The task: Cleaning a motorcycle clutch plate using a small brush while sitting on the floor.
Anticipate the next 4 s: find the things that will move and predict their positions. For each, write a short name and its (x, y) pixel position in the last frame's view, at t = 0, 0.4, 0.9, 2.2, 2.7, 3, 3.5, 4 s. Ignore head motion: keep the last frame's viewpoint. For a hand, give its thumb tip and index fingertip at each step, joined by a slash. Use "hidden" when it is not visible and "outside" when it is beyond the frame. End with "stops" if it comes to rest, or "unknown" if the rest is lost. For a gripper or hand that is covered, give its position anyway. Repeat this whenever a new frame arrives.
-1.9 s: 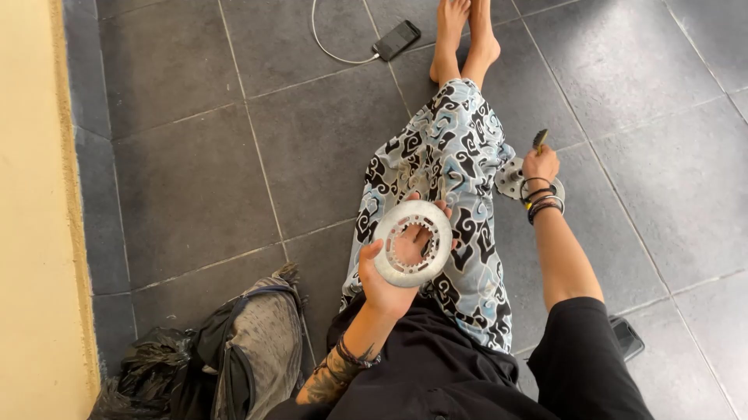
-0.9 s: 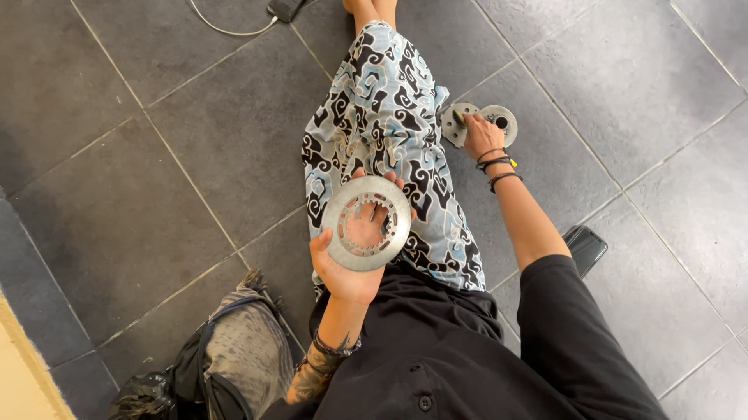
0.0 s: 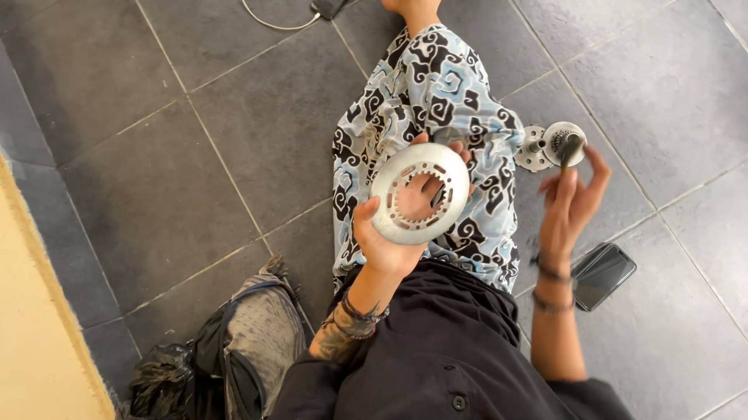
silver ring-shaped clutch plate: (420, 194) (417, 198) (409, 202) (402, 214) (397, 215) (410, 222) (412, 213) (408, 214)
small yellow-handled brush: (567, 157) (470, 190) (459, 202) (459, 185) (449, 210) (452, 191) (437, 201) (436, 198)
left hand: (372, 186)/(414, 132) (381, 231)/(420, 139) (381, 247)/(409, 144) (384, 274)/(398, 161) (372, 270)/(390, 161) (391, 272)/(410, 169) (390, 260)/(410, 166) (378, 259)/(412, 156)
right hand: (576, 171)/(587, 146) (471, 200)/(470, 193) (458, 208)/(455, 207) (464, 191)/(459, 193) (449, 215)/(446, 216) (451, 197)/(449, 195) (434, 210)/(435, 209) (435, 206)/(435, 207)

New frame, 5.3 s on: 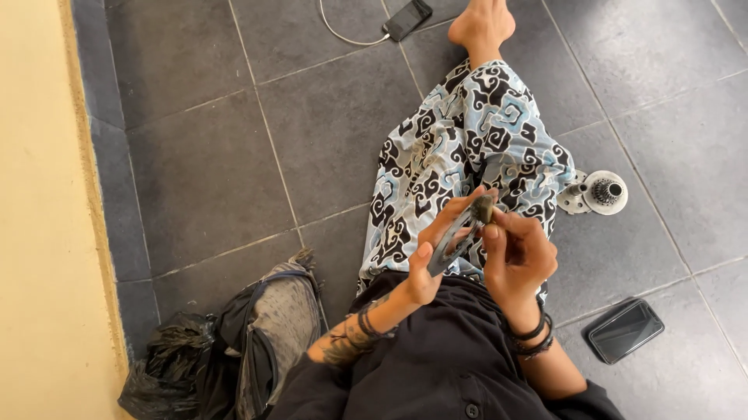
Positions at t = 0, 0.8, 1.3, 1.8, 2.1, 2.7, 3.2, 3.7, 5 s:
silver ring-shaped clutch plate: (458, 236) (474, 237) (479, 247) (483, 243) (485, 241) (495, 247) (504, 247) (461, 212) (463, 207)
small yellow-handled brush: (491, 216) (544, 220) (539, 232) (569, 213) (564, 218) (559, 236) (558, 242) (501, 266) (477, 256)
left hand: (421, 246)/(486, 189) (452, 232)/(499, 192) (458, 257)/(512, 207) (453, 252)/(514, 205) (460, 254)/(516, 203) (461, 257)/(525, 212) (468, 259)/(530, 215) (406, 210)/(470, 156) (436, 246)/(468, 149)
right hand: (489, 220)/(490, 216) (458, 271)/(488, 234) (456, 288)/(490, 246) (497, 250)/(529, 218) (492, 251)/(522, 218) (494, 268)/(523, 234) (493, 280)/(519, 245) (494, 266)/(512, 244) (478, 261)/(481, 236)

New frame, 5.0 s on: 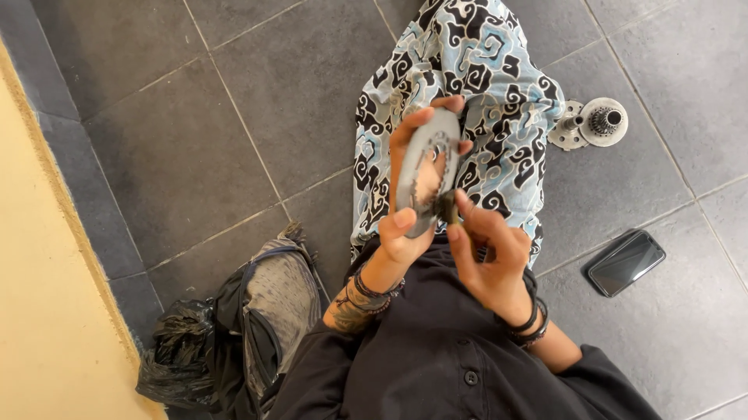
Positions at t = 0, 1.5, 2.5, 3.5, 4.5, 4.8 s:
silver ring-shaped clutch plate: (428, 171) (440, 184) (391, 167) (448, 201) (439, 202) (435, 205)
small yellow-handled brush: (456, 219) (464, 231) (475, 234) (474, 224) (470, 224) (465, 228)
left hand: (402, 221)/(428, 103) (432, 244)/(432, 127) (380, 220)/(384, 194) (434, 275)/(433, 165) (423, 282)/(430, 169) (421, 285)/(426, 167)
right hand: (457, 225)/(458, 198) (457, 236)/(458, 207) (466, 238)/(471, 204) (468, 228)/(469, 196) (461, 230)/(464, 201) (460, 234)/(461, 204)

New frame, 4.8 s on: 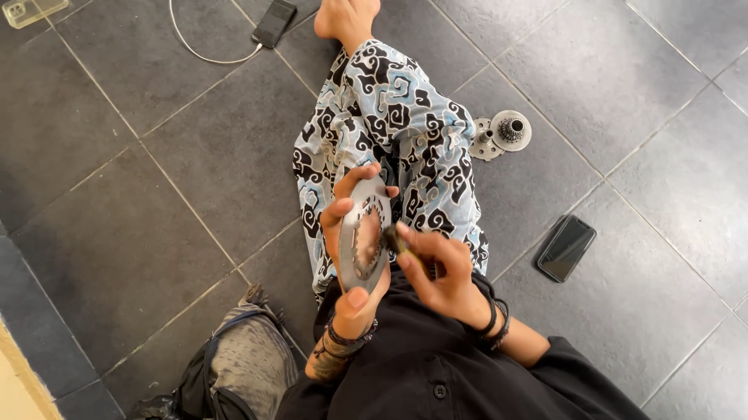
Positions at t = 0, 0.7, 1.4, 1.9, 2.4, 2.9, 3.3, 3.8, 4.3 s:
silver ring-shaped clutch plate: (365, 236) (366, 232) (367, 229) (361, 233) (368, 237) (379, 241) stops
small yellow-handled brush: (406, 250) (407, 242) (407, 233) (406, 242) (409, 238) (419, 214) (419, 220) (423, 210) (421, 218)
left hand: (367, 312)/(349, 204) (364, 296)/(354, 194) (345, 282)/(350, 186) (347, 294)/(347, 195) (355, 301)/(357, 201) (362, 308)/(367, 203) (353, 308)/(367, 202) (369, 314)/(377, 206) (360, 317)/(369, 212)
right hand: (402, 256)/(396, 228) (407, 248)/(400, 222) (406, 239)/(405, 214) (405, 248)/(402, 222) (408, 242)/(404, 216) (418, 217)/(418, 187) (417, 225)/(418, 197) (423, 213)/(426, 183) (423, 222)/(424, 190)

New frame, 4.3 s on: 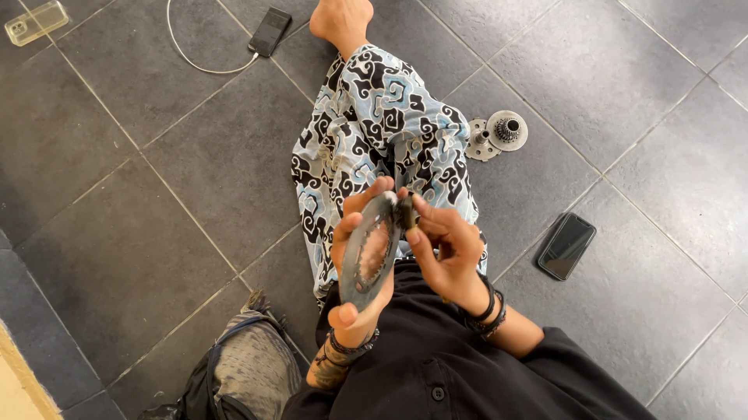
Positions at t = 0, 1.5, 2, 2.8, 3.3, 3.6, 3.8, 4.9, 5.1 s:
silver ring-shaped clutch plate: (370, 251) (371, 247) (369, 253) (368, 257) (359, 256) (340, 257) (339, 252) (343, 237) (373, 240)
small yellow-handled brush: (413, 223) (413, 216) (412, 217) (409, 221) (403, 235) (392, 217) (387, 230) (427, 207) (430, 200)
left hand: (353, 321)/(358, 218) (360, 318)/(366, 220) (369, 319)/(365, 226) (356, 327)/(353, 234) (376, 292)/(347, 230) (319, 330)/(323, 218) (321, 328)/(329, 212) (317, 275)/(327, 185) (358, 302)/(372, 190)
right hand: (415, 227)/(415, 196) (415, 221)/(416, 189) (413, 226)/(417, 195) (410, 225)/(414, 193) (403, 240)/(407, 208) (391, 230)/(391, 199) (386, 237)/(387, 208) (426, 207)/(429, 194) (422, 203)/(426, 188)

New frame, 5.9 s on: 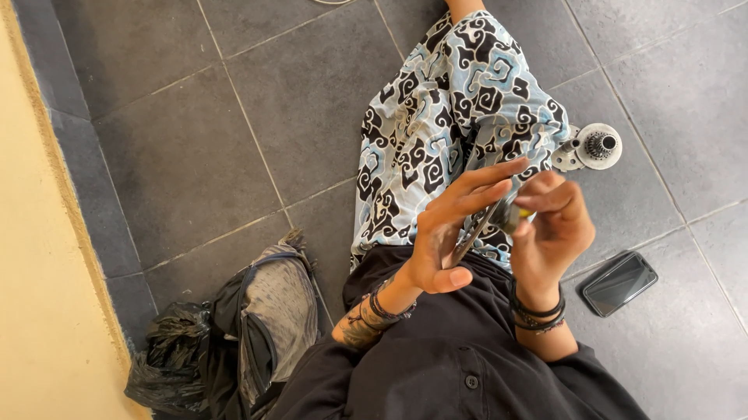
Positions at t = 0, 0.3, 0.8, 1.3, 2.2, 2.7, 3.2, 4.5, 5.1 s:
silver ring-shaped clutch plate: (477, 229) (476, 229) (478, 230) (488, 224) (495, 220) (483, 218) (483, 222) (469, 210) (457, 201)
small yellow-handled brush: (520, 215) (518, 221) (508, 235) (521, 228) (517, 233) (500, 238) (501, 242) (478, 244) (465, 246)
left hand: (468, 288)/(511, 183) (470, 287)/(513, 184) (473, 288)/(514, 181) (459, 279)/(519, 187) (461, 274)/(521, 184) (455, 272)/(512, 179) (468, 281)/(516, 183) (470, 260)/(502, 164) (454, 245)/(480, 150)
right hand: (515, 225)/(517, 206) (511, 231)/(513, 211) (499, 252)/(504, 226) (520, 242)/(515, 220) (516, 246)/(513, 225) (494, 252)/(497, 232) (497, 255)/(498, 233) (478, 246)/(476, 237) (463, 254)/(463, 244)

